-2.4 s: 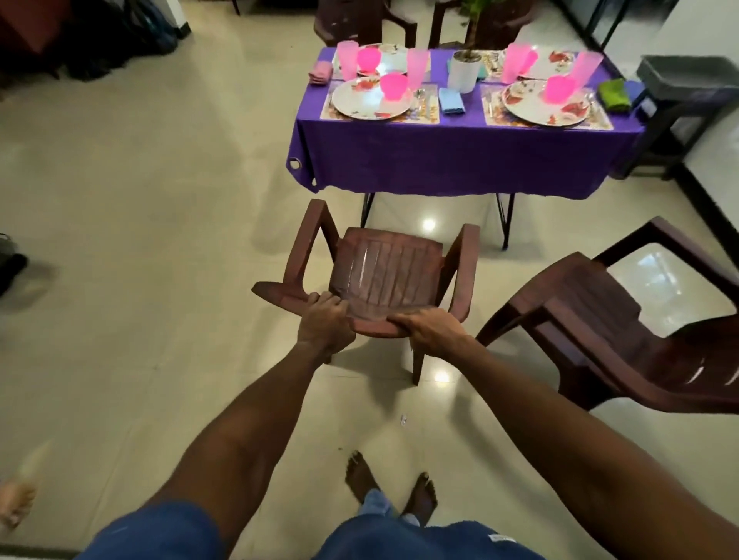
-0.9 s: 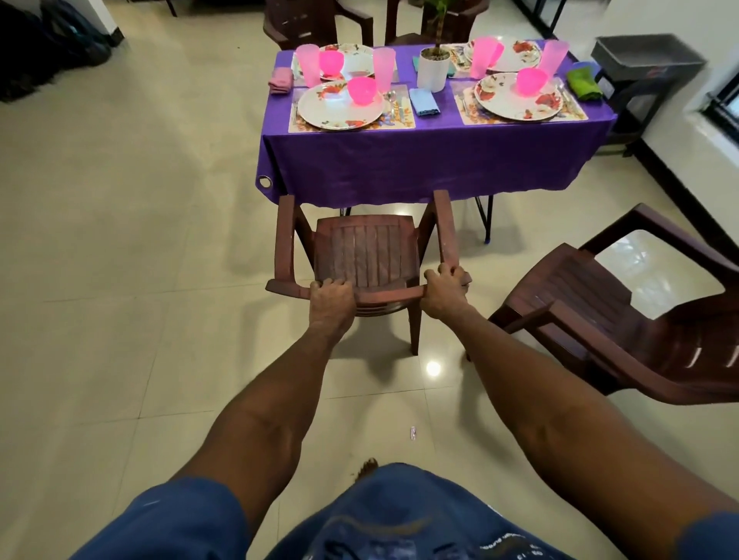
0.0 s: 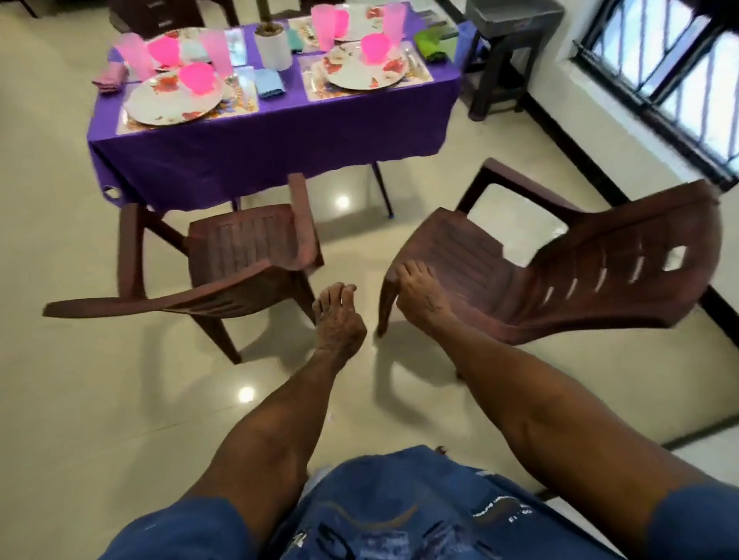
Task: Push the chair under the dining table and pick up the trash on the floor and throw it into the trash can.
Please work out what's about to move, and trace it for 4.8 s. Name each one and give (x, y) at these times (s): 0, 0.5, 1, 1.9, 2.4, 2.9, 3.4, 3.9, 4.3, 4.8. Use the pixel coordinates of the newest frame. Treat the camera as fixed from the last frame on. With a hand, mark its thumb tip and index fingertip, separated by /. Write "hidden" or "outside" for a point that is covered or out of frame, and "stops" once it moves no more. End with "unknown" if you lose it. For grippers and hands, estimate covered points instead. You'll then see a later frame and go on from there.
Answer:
maroon plastic armchair: (525, 277) (525, 277) (504, 295) (490, 276) (492, 273) (470, 269) (434, 250) (416, 230) (410, 228) (405, 226)
left hand: (351, 320)/(350, 292) (537, 276)/(531, 255) (598, 238)/(590, 237) (656, 264)/(640, 281) (677, 282)/(659, 283) (604, 293)/(593, 286) (497, 270)/(491, 269) (449, 237)/(445, 235) (437, 234)/(434, 233) (425, 234)/(425, 234)
right hand: (404, 292)/(398, 276) (622, 234)/(616, 227) (636, 227)/(626, 229) (663, 243)/(656, 246) (701, 267)/(678, 253) (640, 267)/(638, 269) (546, 255)/(543, 252) (493, 226)/(494, 227) (484, 219)/(480, 219) (484, 222)/(481, 221)

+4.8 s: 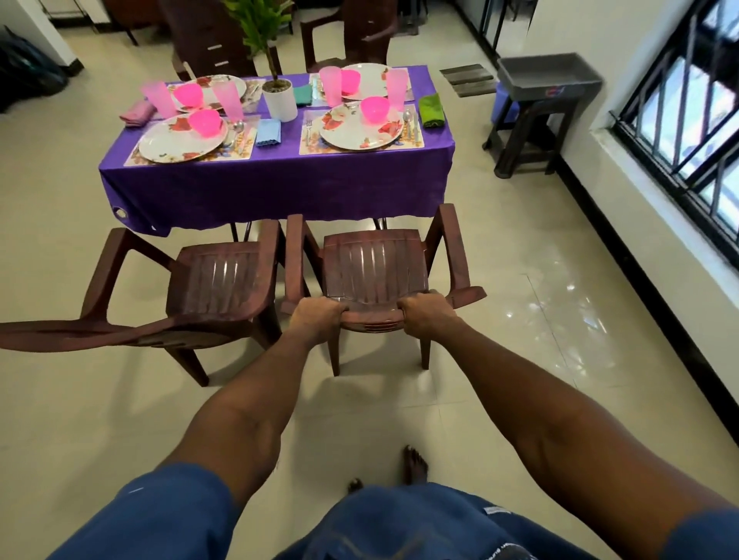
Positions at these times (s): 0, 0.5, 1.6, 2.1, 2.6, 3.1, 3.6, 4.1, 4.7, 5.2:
maroon plastic armchair: (375, 286) (374, 289) (369, 181) stops
maroon plastic armchair: (356, 32) (356, 32) (356, 32) (356, 32) (356, 32) (356, 32) (356, 32) (356, 32) (365, 29) (355, 58)
left hand: (340, 318)/(343, 316) (344, 321)/(340, 321) (500, 242)/(495, 252) (532, 254)/(526, 256) (522, 172)/(518, 177) (509, 94)/(505, 100) (451, 52)/(449, 58) (420, 12)/(418, 17) outside outside
right hand: (403, 316)/(402, 314) (407, 319)/(410, 309) (525, 255)/(525, 260) (564, 247)/(562, 248) (548, 163)/(545, 167) (529, 87)/(526, 91) (473, 44)/(472, 47) outside/(432, 1) outside outside

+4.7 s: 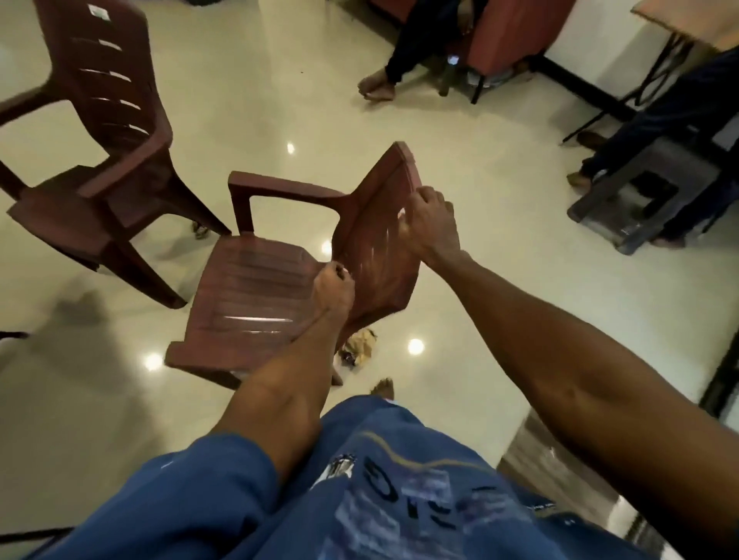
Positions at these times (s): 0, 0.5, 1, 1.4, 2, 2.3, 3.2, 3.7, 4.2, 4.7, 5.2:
maroon plastic armchair: (312, 283) (296, 293) (289, 289) (282, 290) (267, 322) (249, 322) (141, 378) (121, 397) (121, 390) (122, 380) (135, 378)
left hand: (342, 272)/(344, 272) (357, 239)/(355, 249) (395, 230)/(385, 264) (382, 270)/(376, 298) (364, 223)/(378, 247) (357, 194)/(340, 228) (206, 286)/(207, 292) (194, 322)/(188, 334) (196, 265)/(155, 284) (199, 251)/(158, 270) (201, 114)/(187, 118)
right hand: (404, 214)/(409, 210) (380, 218)/(377, 219) (385, 196)/(390, 204) (384, 181)/(394, 196) (327, 167)/(331, 181) (288, 163)/(300, 174) (164, 212)/(156, 220) (152, 240)/(138, 250) (168, 219)/(127, 227) (173, 197)/(123, 199) (174, 73)/(168, 82)

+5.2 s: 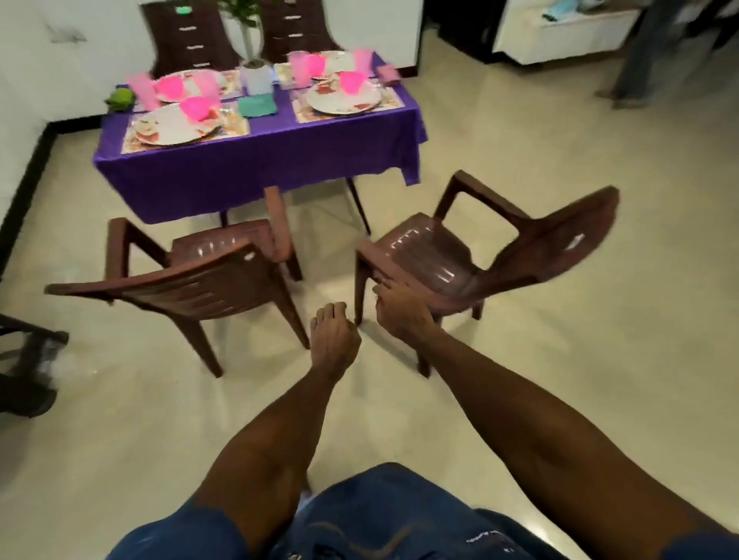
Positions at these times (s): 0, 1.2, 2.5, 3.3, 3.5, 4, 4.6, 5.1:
maroon plastic armchair: (473, 260) (452, 266) (393, 241) (385, 235) (383, 235) (385, 233) (345, 252) (345, 252)
left hand: (345, 328)/(343, 313) (565, 265)/(563, 261) (408, 230)/(406, 233) (398, 226)/(395, 224) (397, 228)/(392, 219) (408, 242)/(392, 207) (477, 323)/(473, 325) (450, 374)/(449, 376)
right hand: (380, 300)/(376, 295) (590, 247)/(577, 241) (480, 216)/(470, 214) (457, 216)/(451, 212) (458, 216)/(451, 210) (471, 226)/(461, 193) (531, 305)/(517, 294) (487, 354)/(482, 346)

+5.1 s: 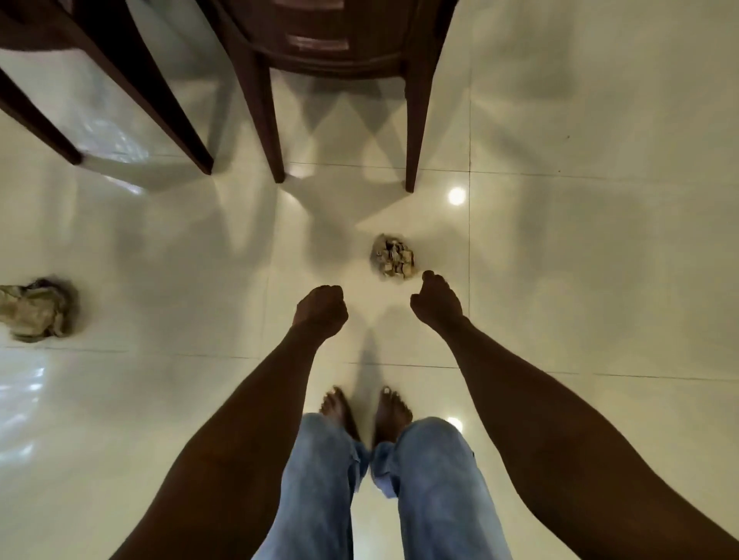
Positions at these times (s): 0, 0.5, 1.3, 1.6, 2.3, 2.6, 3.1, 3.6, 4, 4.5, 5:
small patterned crumpled paper ball: (394, 256) (383, 248) (220, 235) outside outside outside outside outside outside stops
left hand: (335, 304)/(337, 305) (346, 258)/(341, 255) (16, 371)/(59, 359) outside outside outside outside outside outside outside outside
right hand: (422, 298)/(426, 281) (374, 273)/(383, 243) (155, 305)/(165, 197) outside outside outside outside outside outside outside outside

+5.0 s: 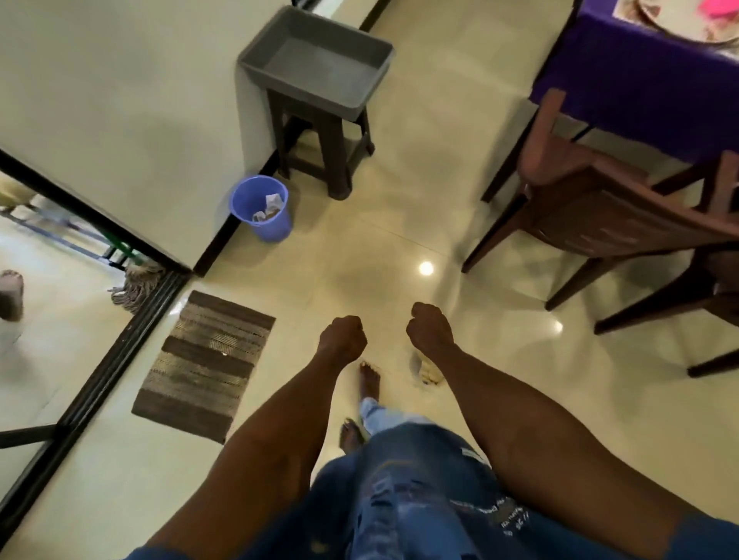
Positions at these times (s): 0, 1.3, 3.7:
crumpled brown paper bag: (428, 369) (430, 362) (222, 125)
left hand: (355, 335)/(357, 336) (406, 374)/(402, 372) (189, 132)/(192, 139)
right hand: (417, 326)/(414, 319) (426, 382)/(424, 361) (221, 125)/(228, 124)

